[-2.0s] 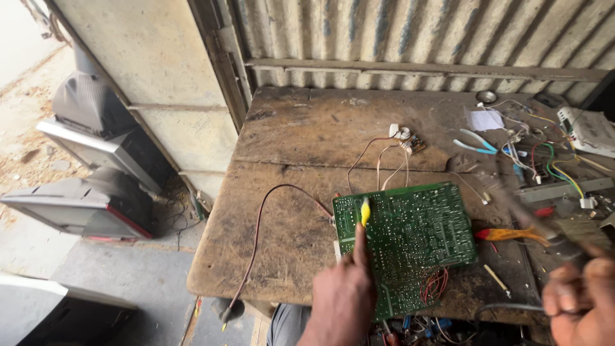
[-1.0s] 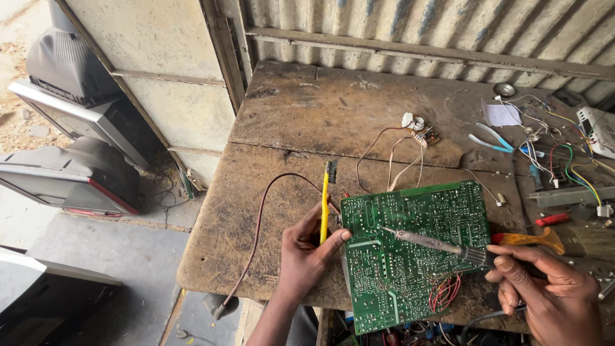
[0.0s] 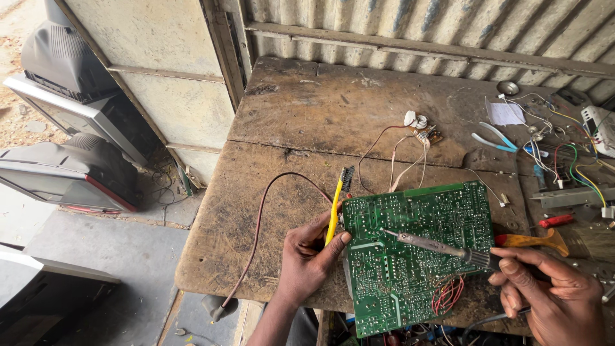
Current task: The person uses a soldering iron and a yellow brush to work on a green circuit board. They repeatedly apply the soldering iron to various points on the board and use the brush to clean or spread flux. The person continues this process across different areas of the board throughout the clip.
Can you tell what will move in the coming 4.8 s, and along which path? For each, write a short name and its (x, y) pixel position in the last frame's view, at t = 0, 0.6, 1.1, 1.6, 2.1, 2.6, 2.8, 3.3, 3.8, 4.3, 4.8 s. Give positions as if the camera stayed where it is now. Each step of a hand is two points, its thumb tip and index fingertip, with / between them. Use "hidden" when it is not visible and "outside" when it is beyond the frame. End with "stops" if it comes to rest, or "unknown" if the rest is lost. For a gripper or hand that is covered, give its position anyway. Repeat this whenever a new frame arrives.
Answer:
soldering iron: (462, 254) (462, 250) (462, 231) (461, 235) (456, 261) (448, 275) (445, 274) (442, 274) (440, 275) (443, 273) (521, 279)
yellow toothbrush: (333, 216) (335, 217) (338, 219) (338, 218) (339, 217) (338, 219) (339, 219) (340, 221) (375, 233) (385, 234) (420, 271)
left hand: (350, 237)/(344, 202) (349, 238)/(343, 205) (350, 238)/(346, 208) (349, 239)/(347, 210) (350, 238)/(346, 206) (350, 240)/(347, 209) (350, 240)/(346, 209) (340, 247)/(334, 215) (359, 283)/(364, 244) (369, 290)/(375, 245) (383, 285)/(392, 264)
right hand: (512, 267)/(499, 253) (507, 263)/(498, 248) (501, 237)/(493, 218) (501, 244)/(491, 227) (495, 279)/(490, 262) (476, 296)/(475, 281) (471, 299)/(470, 281) (466, 295)/(465, 282) (467, 295)/(465, 284) (472, 297)/(466, 283) (555, 321)/(533, 323)

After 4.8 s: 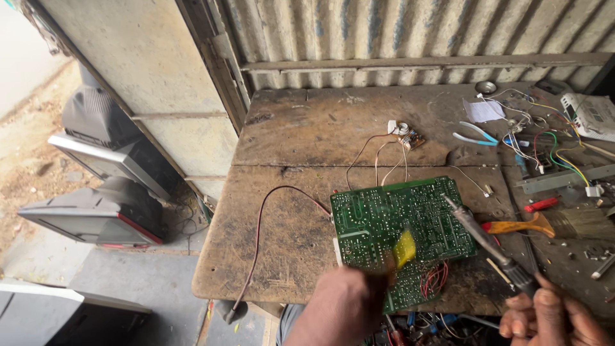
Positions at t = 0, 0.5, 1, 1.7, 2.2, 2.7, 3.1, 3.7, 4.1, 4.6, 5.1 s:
soldering iron: (507, 263) (455, 270) (440, 272) (438, 272) (439, 266) (441, 247) (439, 216) (424, 192) (424, 194) (426, 201) (430, 214)
yellow toothbrush: (400, 259) (306, 206) (321, 211) (321, 211) (321, 211) (322, 213) (324, 213) (323, 213) (322, 214) (322, 216) (320, 225)
left hand: (367, 274)/(375, 256) (318, 224)/(308, 204) (334, 231)/(327, 206) (334, 230)/(327, 206) (334, 230)/(328, 206) (334, 231)/(331, 208) (335, 231)/(333, 208) (335, 231)/(331, 209) (334, 232)/(330, 209) (334, 234)/(329, 210) (330, 244)/(313, 215)
right hand: (542, 300)/(525, 306) (494, 297)/(488, 277) (479, 301)/(471, 280) (475, 300)/(466, 280) (472, 284)/(466, 269) (473, 257)/(467, 245) (473, 213)/(463, 203) (446, 180)/(440, 178) (444, 182)/(439, 180) (447, 191)/(442, 190) (454, 207)/(450, 205)

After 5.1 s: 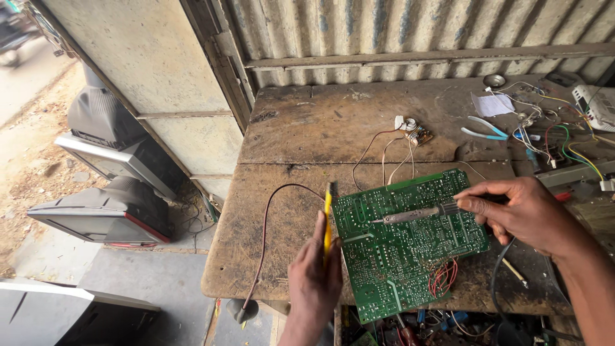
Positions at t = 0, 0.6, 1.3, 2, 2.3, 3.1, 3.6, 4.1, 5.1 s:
soldering iron: (439, 210) (439, 222) (480, 213) (491, 225) (470, 237) (453, 244) (448, 238) (449, 237) (446, 206)
yellow toothbrush: (328, 223) (367, 223) (380, 245) (414, 306) (320, 207) (323, 209) (326, 213) (327, 212) (332, 214)
left hand: (338, 242)/(321, 213) (361, 274)/(358, 232) (382, 286)/(384, 253) (363, 281)/(372, 251) (329, 226)/(316, 199) (341, 227)/(326, 200) (342, 232)/(333, 204) (342, 231)/(334, 204) (343, 234)/(339, 209)
right hand: (464, 203)/(459, 201) (469, 221)/(462, 216) (546, 228)/(531, 223) (543, 241)/(531, 231) (513, 252)/(504, 237) (494, 256)/(486, 244) (490, 249)/(482, 237) (490, 246)/(482, 233) (482, 203)/(475, 193)

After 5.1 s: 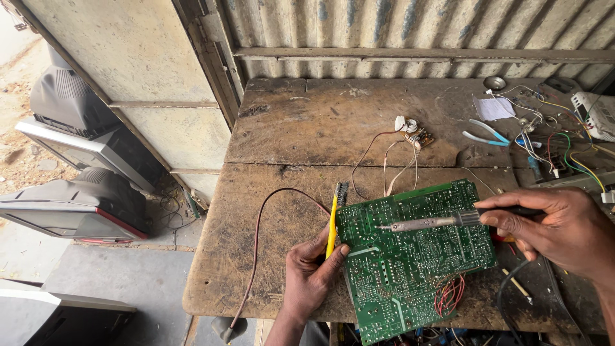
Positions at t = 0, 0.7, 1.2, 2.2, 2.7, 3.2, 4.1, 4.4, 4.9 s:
soldering iron: (455, 220) (454, 225) (453, 229) (444, 235) (445, 239) (448, 240) (477, 241) (456, 246) (452, 244)
yellow toothbrush: (332, 228) (333, 228) (332, 229) (358, 230) (372, 230) (379, 230) (318, 213) (315, 220) (319, 222)
left hand: (346, 250)/(340, 221) (346, 250)/(342, 224) (345, 250)/(340, 223) (358, 260)/(348, 230) (366, 285)/(364, 240) (378, 287)/(373, 240) (334, 239)/(321, 210) (333, 234)/(314, 208) (337, 237)/(322, 209)
right hand: (495, 219)/(485, 206) (488, 224)/(480, 216) (490, 230)/(478, 220) (476, 239)/(469, 232) (477, 246)/(467, 239) (483, 251)/(472, 240) (524, 258)/(510, 243) (500, 256)/(486, 243) (494, 252)/(481, 241)

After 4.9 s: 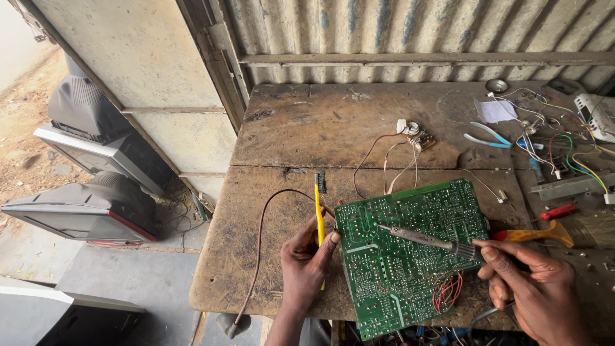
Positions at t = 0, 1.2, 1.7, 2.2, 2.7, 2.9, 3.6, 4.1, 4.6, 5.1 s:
soldering iron: (452, 246) (452, 216) (445, 207) (445, 222) (443, 231) (442, 234) (446, 240) (566, 236) (504, 247) (459, 270)
yellow toothbrush: (320, 223) (328, 225) (327, 226) (324, 227) (323, 229) (345, 235) (376, 230) (381, 237) (347, 230) (318, 214)
left hand: (337, 238)/(323, 211) (341, 243)/(334, 217) (338, 243)/(332, 217) (338, 242)/(331, 218) (340, 245)/(323, 217) (352, 259)/(337, 229) (375, 287)/(369, 240) (385, 280)/(378, 266) (344, 252)/(340, 225) (338, 229)/(319, 197)
right hand: (494, 254)/(481, 243) (485, 211)/(475, 206) (470, 201)/(463, 197) (471, 216)/(466, 214) (471, 232)/(464, 228) (471, 236)/(464, 229) (476, 247)/(467, 239) outside/(599, 267) (552, 272)/(542, 258) (492, 299)/(489, 274)

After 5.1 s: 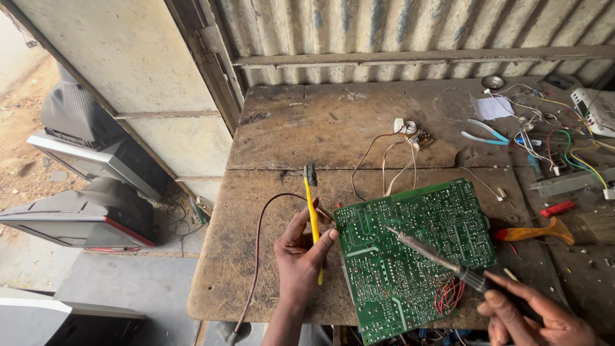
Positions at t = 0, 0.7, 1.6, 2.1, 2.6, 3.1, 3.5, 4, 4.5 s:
soldering iron: (459, 271) (444, 277) (445, 281) (437, 286) (435, 280) (433, 277) (431, 273) (430, 270) (428, 267)
yellow toothbrush: (314, 219) (317, 223) (319, 223) (323, 224) (325, 225) (324, 225) (324, 225) (325, 225) (334, 231)
left hand: (335, 234)/(316, 202) (339, 239)/(321, 202) (341, 240)/(323, 205) (344, 243)/(331, 208) (346, 246)/(332, 208) (345, 245)/(330, 207) (346, 244)/(329, 206) (347, 244)/(330, 207) (346, 250)/(323, 220)
right hand: (493, 300)/(489, 275) (476, 306)/(473, 284) (476, 314)/(471, 291) (459, 319)/(457, 292) (456, 314)/(460, 297) (450, 307)/(454, 290) (449, 303)/(451, 285) (446, 294)/(447, 281) (445, 292)/(444, 278)

